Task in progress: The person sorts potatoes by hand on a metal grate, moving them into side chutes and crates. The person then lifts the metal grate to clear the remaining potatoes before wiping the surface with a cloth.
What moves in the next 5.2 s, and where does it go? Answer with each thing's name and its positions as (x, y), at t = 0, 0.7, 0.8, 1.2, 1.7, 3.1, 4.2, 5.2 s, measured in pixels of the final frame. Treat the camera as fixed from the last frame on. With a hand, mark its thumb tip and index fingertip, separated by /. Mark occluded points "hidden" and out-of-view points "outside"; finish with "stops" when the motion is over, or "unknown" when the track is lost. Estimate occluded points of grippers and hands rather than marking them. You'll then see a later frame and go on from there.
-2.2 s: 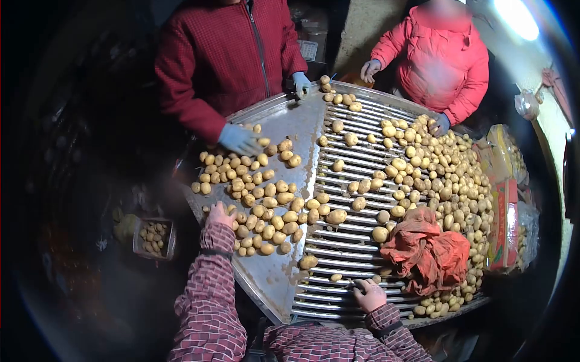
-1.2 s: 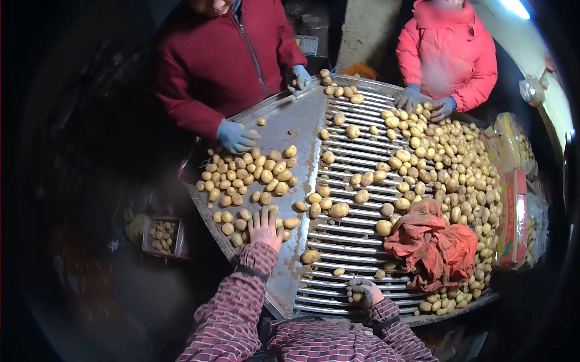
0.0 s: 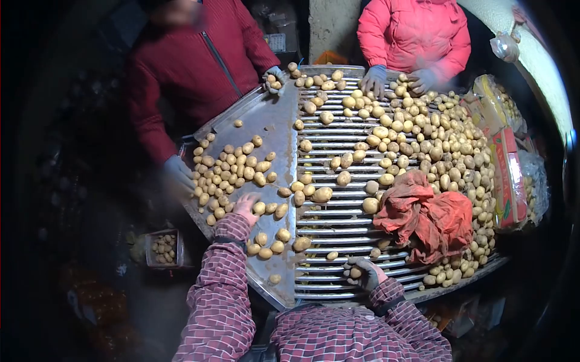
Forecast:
small brown potato: (355, 272) (306, 256) (290, 256) (259, 270) hidden hidden hidden hidden
round yellow potato: hidden (277, 252) (273, 255) (245, 265) hidden hidden hidden hidden
pair of yellow potatoes: hidden hidden hidden hidden hidden (377, 252) (366, 259) hidden
left hand: (258, 216)/(259, 196) (265, 249)/(282, 238) (262, 252)/(276, 240) (230, 261)/(247, 252) (208, 303)/(201, 299) (351, 189)/(354, 180) (225, 243)/(255, 235) (258, 279)/(253, 268)
right hand: (358, 260)/(350, 260) (321, 261)/(310, 247) (320, 262)/(308, 250) (345, 257)/(334, 257) (344, 257)/(335, 257) (382, 244)/(370, 236) (373, 243)/(358, 242) (335, 272)/(331, 265)

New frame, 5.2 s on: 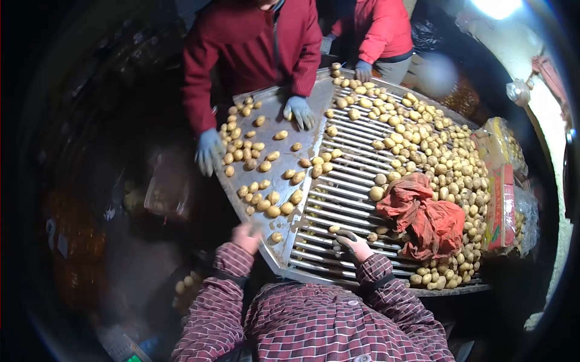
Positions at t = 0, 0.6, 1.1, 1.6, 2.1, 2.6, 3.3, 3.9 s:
crumpled red cloth: (421, 216) (433, 215) (419, 266) (421, 253) (421, 253) (421, 253) (421, 253) (415, 261)
handful of pale potatoes: hidden hidden hidden (388, 197) (360, 203) (320, 201) hidden hidden
left hand: (262, 232)/(259, 222) (316, 213)/(316, 203) (390, 193)/(394, 180) (384, 203)/(390, 191) (358, 203)/(355, 190) (319, 191)/(326, 194) (188, 277)/(200, 276) (360, 240)/(365, 227)
right hand: (338, 238)/(334, 233) (390, 195)/(402, 176) (399, 279)/(404, 267) (398, 192)/(405, 190) (393, 207)/(396, 198) (378, 195)/(374, 195) (288, 264)/(285, 237) (428, 265)/(439, 257)

